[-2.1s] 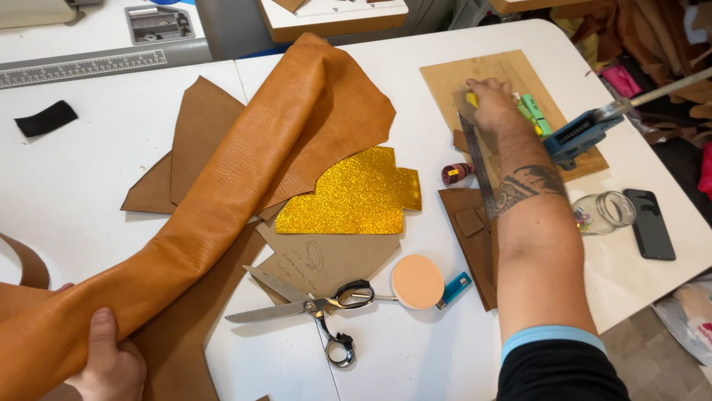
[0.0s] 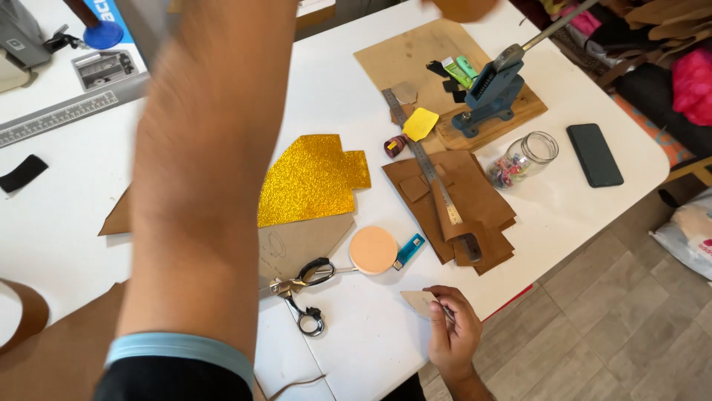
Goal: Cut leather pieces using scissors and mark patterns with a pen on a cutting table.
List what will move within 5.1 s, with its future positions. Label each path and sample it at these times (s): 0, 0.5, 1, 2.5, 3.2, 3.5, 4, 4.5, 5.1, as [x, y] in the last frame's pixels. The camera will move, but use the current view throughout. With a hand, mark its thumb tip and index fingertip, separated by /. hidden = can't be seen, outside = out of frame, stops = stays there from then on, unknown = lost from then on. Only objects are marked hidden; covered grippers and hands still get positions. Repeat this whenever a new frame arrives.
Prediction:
small cardboard template: [419, 302] [426, 294] [440, 278] [329, 334] outside outside outside outside outside
right hand: [435, 303]/[434, 303] [445, 294]/[446, 290] [448, 269]/[449, 264] [336, 339]/[342, 325] [214, 399]/[215, 394] outside outside outside outside

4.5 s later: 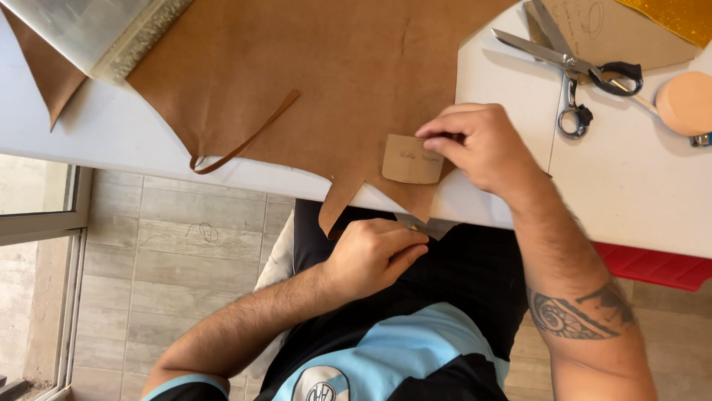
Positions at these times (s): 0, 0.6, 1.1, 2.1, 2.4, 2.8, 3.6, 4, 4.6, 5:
black-handled metal scissors: [572, 63] [572, 63] [572, 63] [572, 63] [572, 64] [558, 92] stops
gold glitter and cardboard templates: [662, 20] [662, 20] [662, 20] [662, 20] [662, 20] [662, 20] [662, 20] outside outside outside
left hand: [427, 247]/[429, 240] [414, 195]/[422, 140] [418, 190]/[424, 151] [413, 170]/[417, 115] [406, 188]/[416, 126] [406, 137]/[418, 89] outside outside outside outside
right hand: [424, 142]/[421, 135] [506, 189]/[504, 183] [518, 222]/[526, 206] [560, 128]/[595, 101] [540, 109]/[604, 60] [558, 116]/[592, 73] [576, 92]/[609, 76] [600, 13]/outside [648, 82]/outside [651, 22]/outside

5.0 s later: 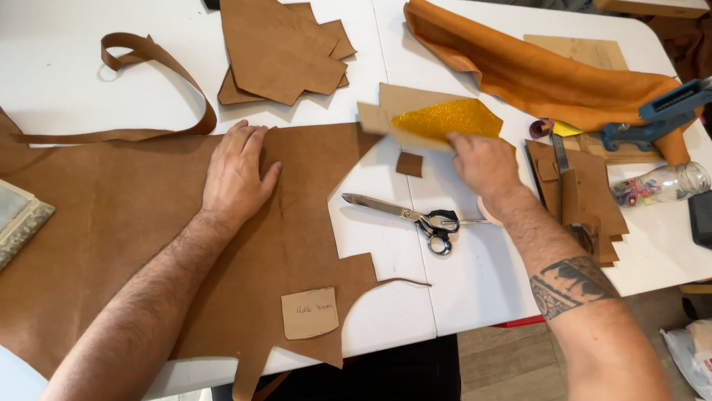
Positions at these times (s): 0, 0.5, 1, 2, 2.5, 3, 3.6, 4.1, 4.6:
small cardboard template: [309, 313] [309, 313] [309, 313] [316, 311] [315, 310] [325, 306] stops
gold glitter and cardboard templates: [443, 120] [347, 28] [332, 100] hidden hidden hidden hidden hidden hidden
black pen: hidden [471, 114] [439, 131] [430, 321] [430, 306] [425, 298] [418, 300] [378, 306] [349, 298]
left hand: [276, 165]/[263, 129] [276, 164]/[265, 130] [277, 160]/[266, 140] [311, 341]/[292, 288] [311, 340]/[294, 292] [328, 333]/[319, 325] [318, 320]/[312, 334] [330, 321]/[322, 325] [331, 323]/[324, 331]
right hand: [459, 154]/[453, 135] [373, 72]/[360, 38] [448, 116]/[455, 129] [409, 291]/[412, 279] [409, 290]/[404, 278] [403, 288]/[400, 280] [400, 289]/[394, 284] [366, 302]/[365, 304] [342, 304]/[346, 303]

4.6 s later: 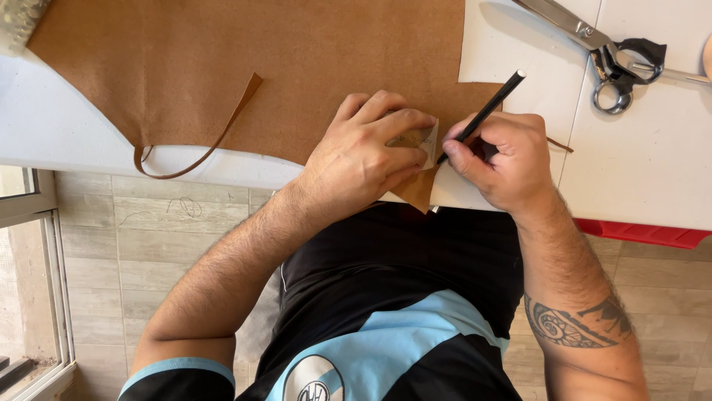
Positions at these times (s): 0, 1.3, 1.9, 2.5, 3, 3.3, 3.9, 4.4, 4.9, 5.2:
small cardboard template: [417, 141] [432, 126] [418, 127] [407, 91] [406, 103] [409, 136] [391, 134] [416, 157] [409, 157] [415, 159]
black pen: [481, 117] [625, 126] [615, 125] stops
left hand: [426, 160]/[414, 166] [440, 153]/[437, 111] [418, 137]/[443, 117] [409, 123]/[425, 36] [401, 133]/[419, 56] [398, 166]/[422, 104] [383, 161]/[387, 102] [403, 183]/[422, 139] [378, 157]/[403, 117] [404, 186]/[427, 143]
right hand: [445, 140]/[448, 142] [574, 132]/[560, 134] [564, 131]/[554, 134] stops

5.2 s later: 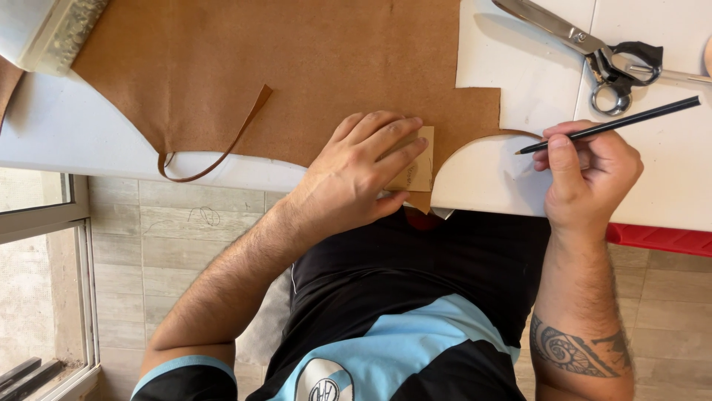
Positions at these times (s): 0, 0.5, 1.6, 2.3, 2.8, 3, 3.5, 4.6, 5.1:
black pen: [609, 126] [609, 127] [583, 138] [465, 143] [458, 138] [461, 125] [458, 125] [461, 74] [461, 69]
left hand: [402, 187]/[422, 145] [398, 170]/[426, 139] [403, 172]/[417, 178] [404, 179]/[425, 185] stops
right hand: [558, 132]/[551, 134] [557, 134]/[551, 135] [535, 146]/[529, 145] [433, 165]/[438, 167] [431, 164]/[436, 162] [432, 152]/[436, 148] [431, 150]/[434, 148] [433, 98]/[439, 105] [434, 92]/[442, 97]

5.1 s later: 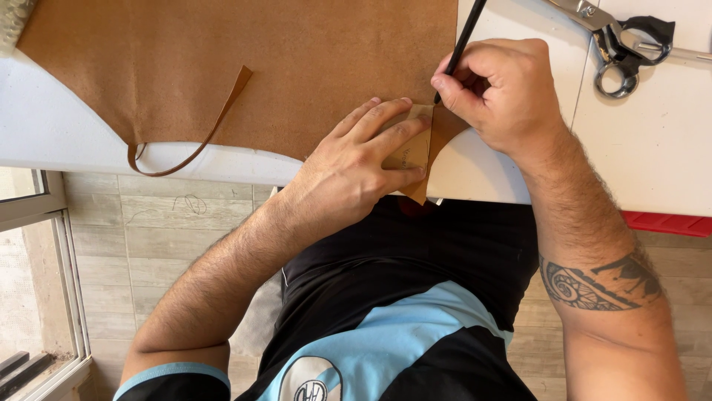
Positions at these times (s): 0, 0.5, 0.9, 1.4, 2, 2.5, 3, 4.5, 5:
small cardboard template: [413, 144] [413, 144] [416, 141] [415, 139] [417, 138] [407, 141] [404, 128] [391, 120] [392, 126]
black pen: [462, 47] [470, 48] [496, 156] [474, 162] [473, 159] [511, 107] [509, 112] [475, 101] [476, 101]
left hand: [402, 168]/[422, 175] [399, 166]/[423, 174] [388, 161]/[417, 159] [403, 160]/[423, 144] [408, 159]/[424, 143] [406, 161]/[418, 140] [408, 166]/[420, 143] [401, 163]/[415, 120] [417, 169]/[422, 135]
right hand: [432, 73]/[440, 78] [443, 64]/[443, 74] [456, 125]/[462, 123] [451, 124]/[451, 123] [450, 118]/[452, 119] [467, 98]/[464, 99] [469, 100]/[464, 103] [432, 86]/[429, 87] [441, 88]/[434, 90]

